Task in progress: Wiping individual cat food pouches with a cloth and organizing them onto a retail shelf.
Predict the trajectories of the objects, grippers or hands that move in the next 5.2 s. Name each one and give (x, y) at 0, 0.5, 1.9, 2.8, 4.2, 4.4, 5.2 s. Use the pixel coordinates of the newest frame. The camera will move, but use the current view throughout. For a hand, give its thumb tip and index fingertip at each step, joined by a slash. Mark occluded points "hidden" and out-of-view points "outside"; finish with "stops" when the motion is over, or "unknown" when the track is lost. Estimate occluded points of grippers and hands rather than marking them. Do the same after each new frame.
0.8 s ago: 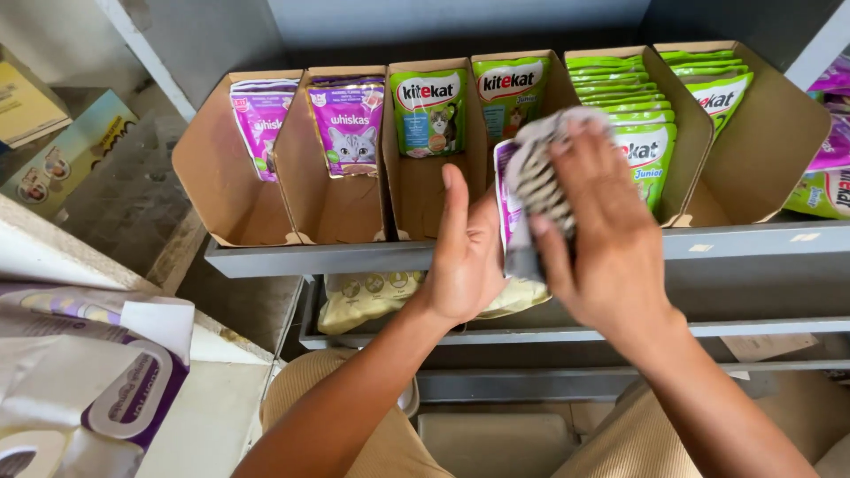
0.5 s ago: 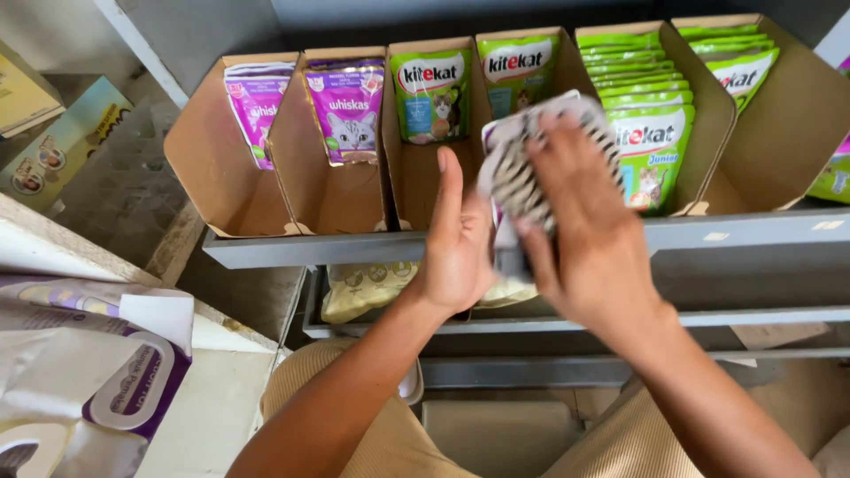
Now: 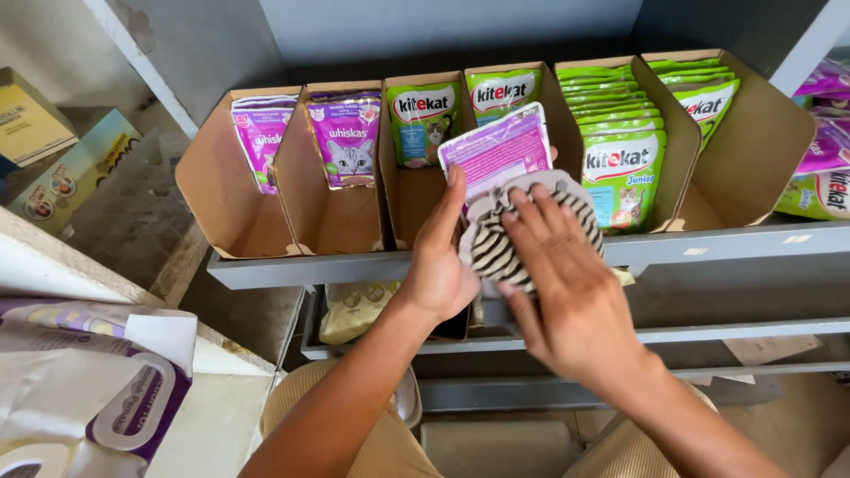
purple Whiskas kitten food pouch: (502, 170) (504, 177) (509, 163) (504, 163) (454, 163) (453, 171) (487, 190)
black and white striped cloth: (515, 239) (537, 211) (515, 225) (524, 239) (506, 249) (535, 218) (523, 151)
left hand: (456, 177)/(514, 159) (469, 181)/(520, 161) (456, 172)/(529, 151) (457, 165)/(539, 150) (394, 154)/(482, 120) (398, 154)/(481, 122) (449, 169)/(510, 146)
right hand: (504, 283)/(514, 211) (520, 254)/(537, 181) (503, 274)/(502, 203) (494, 297)/(487, 229) (507, 294)/(497, 225) (530, 261)/(526, 196) (520, 173)/(523, 114)

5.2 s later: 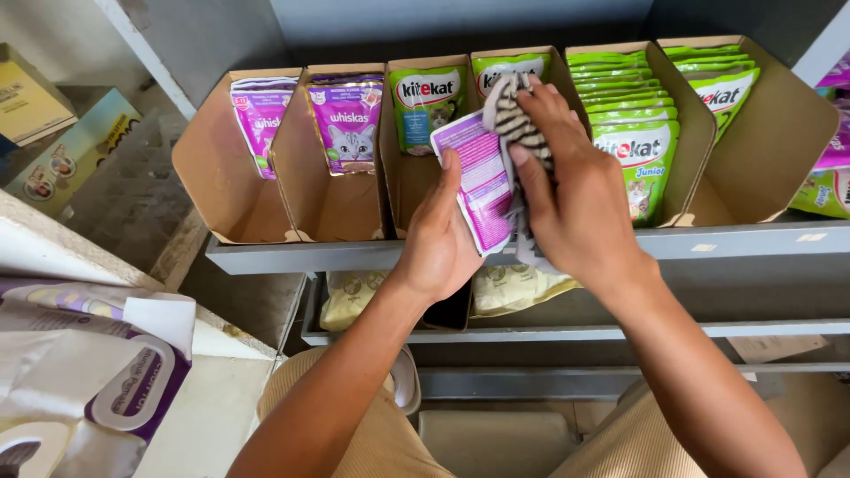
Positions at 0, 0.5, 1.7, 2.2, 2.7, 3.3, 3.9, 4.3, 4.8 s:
purple Whiskas kitten food pouch: (483, 179) (461, 148) (504, 154) (361, 101) (238, 54) (287, 148) (289, 151) (265, 125) (283, 121)
black and white striped cloth: (522, 139) (507, 224) (511, 295) (494, 261) (500, 277) (505, 276) (499, 280) (500, 285) (522, 267)
left hand: (445, 157)/(510, 135) (413, 146)/(441, 84) (441, 123)/(463, 96) unknown
right hand: (518, 162)/(523, 101) (510, 248)/(522, 194) (532, 230)/(519, 214) (478, 245)/(507, 177) (486, 264)/(524, 200) (489, 273)/(521, 213) (485, 280)/(514, 218) (488, 282)/(516, 224) (513, 265)/(530, 222)

